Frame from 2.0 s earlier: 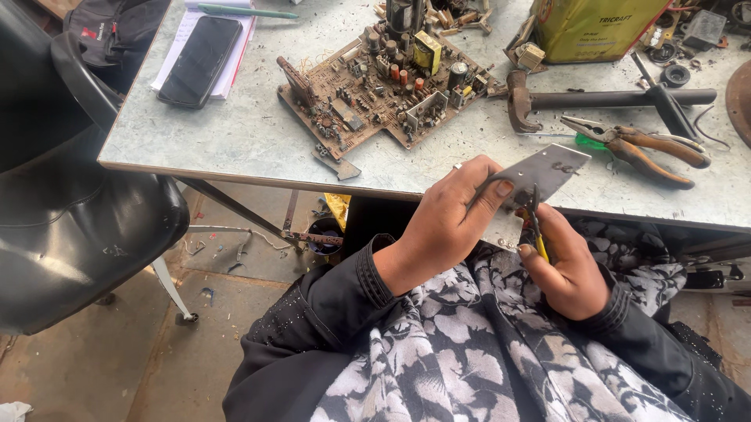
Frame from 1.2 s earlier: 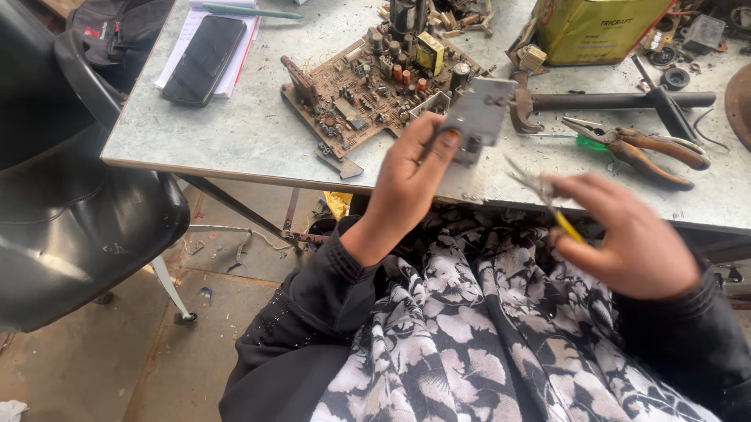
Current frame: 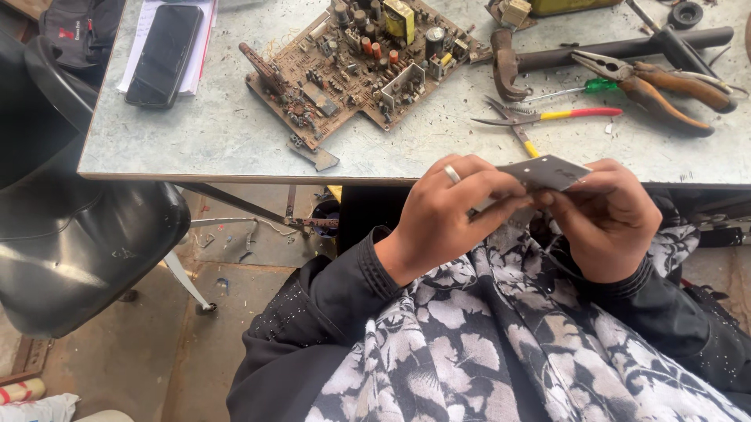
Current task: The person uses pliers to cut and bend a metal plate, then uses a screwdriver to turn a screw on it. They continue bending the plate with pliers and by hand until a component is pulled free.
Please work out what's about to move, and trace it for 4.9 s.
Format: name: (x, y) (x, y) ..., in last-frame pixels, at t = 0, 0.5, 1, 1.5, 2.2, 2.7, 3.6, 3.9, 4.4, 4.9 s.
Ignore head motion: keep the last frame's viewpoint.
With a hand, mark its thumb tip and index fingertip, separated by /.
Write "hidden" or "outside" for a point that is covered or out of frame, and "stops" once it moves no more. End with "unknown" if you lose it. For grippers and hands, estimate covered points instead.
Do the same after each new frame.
grey bent metal plate: (537, 178) (523, 167) (523, 167) (525, 177) (517, 188) (515, 211) (468, 121) (473, 119) (462, 109) (466, 116)
green handled screwdriver: (595, 87) (595, 87) (595, 87) (595, 87) (595, 87) (595, 87) (604, 75) (603, 58) (582, 138) (578, 111)
left hand: (518, 203)/(516, 190) (499, 178)/(507, 165) (503, 182)/(503, 169) (504, 190)/(504, 178) (504, 195)/(504, 187) (509, 226)/(526, 173) (455, 134)/(472, 118) (461, 138)/(475, 119) (451, 127)/(465, 108) (451, 130)/(466, 115)
right hand: (550, 197)/(563, 183) (533, 193)/(527, 174) (527, 193)/(531, 171) (524, 193)/(527, 177) (523, 200)/(530, 186) (532, 215)/(532, 195) (608, 84)/(602, 64) (601, 65)/(605, 55) (590, 152)/(577, 126) (573, 116)/(572, 110)

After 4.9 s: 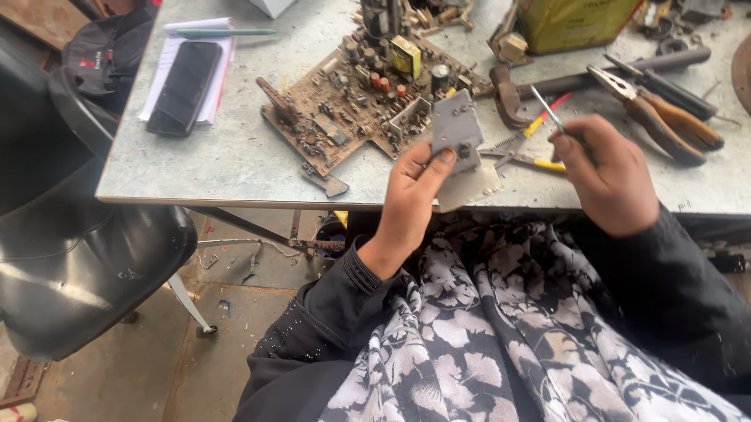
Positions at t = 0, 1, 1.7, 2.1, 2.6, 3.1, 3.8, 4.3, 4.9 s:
grey bent metal plate: (459, 142) (468, 153) (465, 161) (467, 158) (459, 150) (461, 149) (468, 153) (465, 152) (463, 155)
green handled screwdriver: (566, 137) (527, 218) (526, 222) (516, 209) (523, 235) (516, 224) (518, 222) (515, 222) (507, 224)
left hand: (445, 155)/(459, 141) (463, 172)/(468, 147) (465, 172)/(463, 150) (467, 169)/(466, 150) (461, 166)/(454, 146) (461, 166)/(453, 147) (468, 175)/(462, 150) (466, 171)/(462, 146) (460, 169)/(456, 148)
right hand: (561, 143)/(560, 136) (534, 228)/(508, 193) (516, 234)/(507, 190) (521, 227)/(503, 188) (535, 237)/(500, 213) (527, 235)/(505, 201) (528, 234)/(506, 202) (537, 230)/(504, 196) (516, 231)/(497, 218)

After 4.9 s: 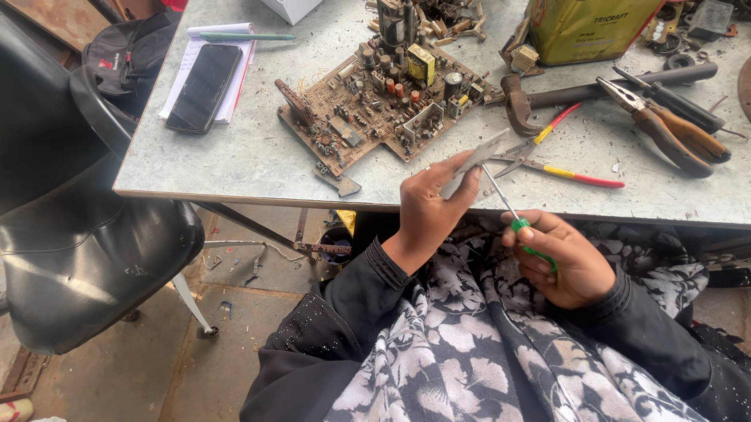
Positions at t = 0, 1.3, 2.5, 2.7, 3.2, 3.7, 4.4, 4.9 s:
grey bent metal plate: (480, 157) (523, 185) (533, 269) (523, 257) (514, 239) (521, 242) (519, 241) (524, 234)
green handled screwdriver: (521, 226) (547, 234) hidden hidden hidden hidden (578, 265) (563, 258)
left hand: (477, 170)/(473, 150) (502, 189)/(521, 163) (526, 253)/(547, 257) (522, 263)/(514, 268) (516, 251)/(515, 251) (516, 250)/(521, 253) (517, 249)/(517, 251) (507, 230)/(507, 231)
right hand: (529, 234)/(510, 221) (547, 244)/(537, 229) (554, 282)/(544, 241) (565, 273)/(554, 239) (562, 254)/(545, 237) (555, 265)/(535, 241) (554, 270)/(567, 248) (547, 268)/(561, 248)

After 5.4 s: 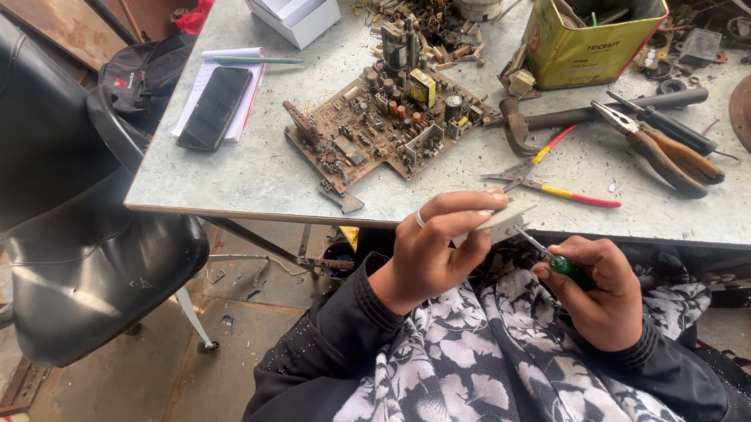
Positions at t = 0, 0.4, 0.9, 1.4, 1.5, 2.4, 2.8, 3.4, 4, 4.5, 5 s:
grey bent metal plate: (499, 222) (515, 224) (515, 220) (509, 216) (510, 214) (504, 209) (497, 201) (502, 201) (506, 198) (502, 194) (501, 193)
green handled screwdriver: (557, 263) (554, 263) (544, 262) (541, 263) (541, 264) (558, 249) (563, 246) (554, 245) (551, 252) (552, 247) (558, 241)
left hand: (493, 228)/(481, 219) (496, 229)/(492, 221) (496, 229)/(490, 221) (492, 221)/(485, 215) (491, 220)/(484, 215) (489, 215)/(509, 190) (490, 208)/(505, 182) (491, 209)/(509, 183) (490, 207)/(507, 180) (480, 205)/(501, 177) (485, 203)/(501, 177)
right hand: (543, 275)/(558, 255) (538, 276)/(553, 256) (537, 280)/(545, 260) (537, 281)/(541, 260) (534, 278)/(533, 258) (555, 264)/(565, 243) (559, 253)/(573, 244) (554, 251)/(545, 245) (551, 265)/(529, 257) (542, 256)/(544, 227) (551, 249)/(550, 221)

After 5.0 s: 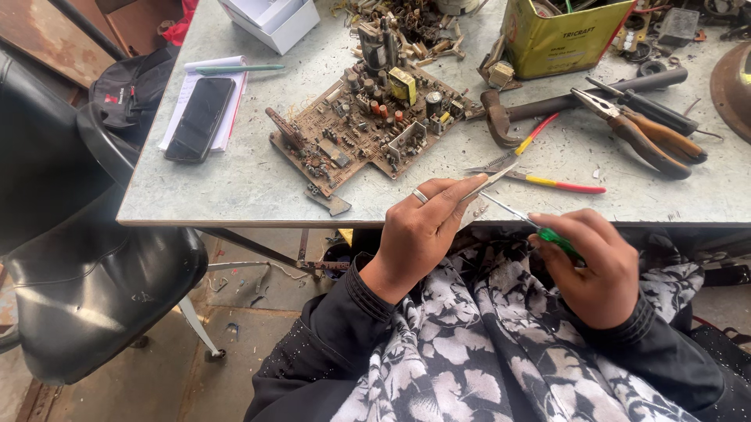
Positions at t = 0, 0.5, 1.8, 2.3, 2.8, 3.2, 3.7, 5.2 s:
grey bent metal plate: (483, 189) (488, 190) (487, 183) (483, 181) (484, 181) (483, 180) (478, 181) (511, 224)
green handled screwdriver: (544, 233) (548, 236) (558, 230) (557, 227) (549, 229) (551, 227) (553, 228) (586, 226)
left hand: (469, 199)/(482, 173) (472, 202)/(482, 176) (477, 199)/(481, 173) (471, 197)/(479, 171) (472, 197)/(479, 169) (472, 197)/(479, 170) (471, 198)/(473, 172) (505, 275)/(507, 204)
right hand: (539, 242)/(535, 214) (540, 240)/(546, 224) (542, 229)/(554, 222) (546, 236)/(555, 221) (545, 235)/(548, 227) (536, 236)/(556, 225) (539, 235)/(555, 218) (568, 233)/(578, 213)

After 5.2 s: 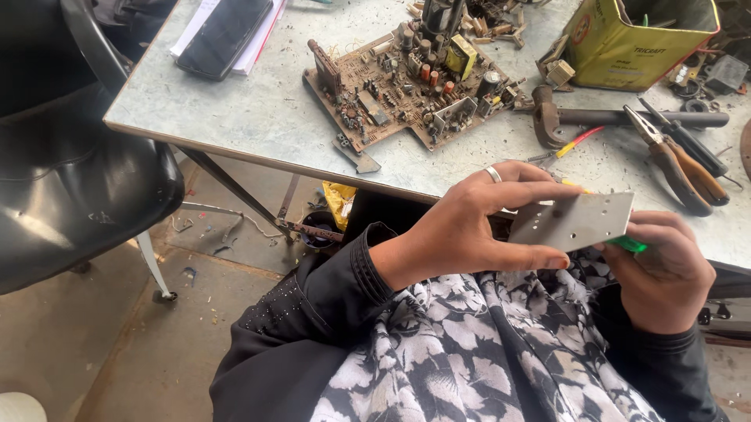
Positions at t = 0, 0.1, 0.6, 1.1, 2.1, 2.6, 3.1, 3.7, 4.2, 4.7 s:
grey bent metal plate: (571, 223) (572, 226) (559, 200) (547, 202) (569, 237) (555, 204) (540, 165) (548, 176) (555, 199) (554, 214)
green handled screwdriver: (624, 241) (633, 243) (644, 215) (659, 171) stops
brown handled combination pliers: (674, 158) (674, 158) (674, 158) (674, 158) (674, 158) (672, 146) (695, 122) (569, 252) (564, 268) (567, 273)
left hand: (554, 275)/(569, 202) (557, 277)/(572, 203) (561, 253)/(562, 183) (568, 244)/(543, 187) (549, 243)/(557, 234) (532, 209)/(544, 197) (522, 178)/(530, 166) (529, 189)/(540, 174) (532, 205)/(550, 193) (533, 220)/(543, 211)
right hand: (601, 245)/(622, 226) (607, 237)/(634, 238) (628, 220)/(652, 222) (609, 232)/(620, 213) (622, 222)/(622, 186) (694, 158)/(706, 137) (734, 152)/(744, 129) (600, 273)/(583, 239) (576, 327)/(557, 255) (567, 316)/(567, 261)

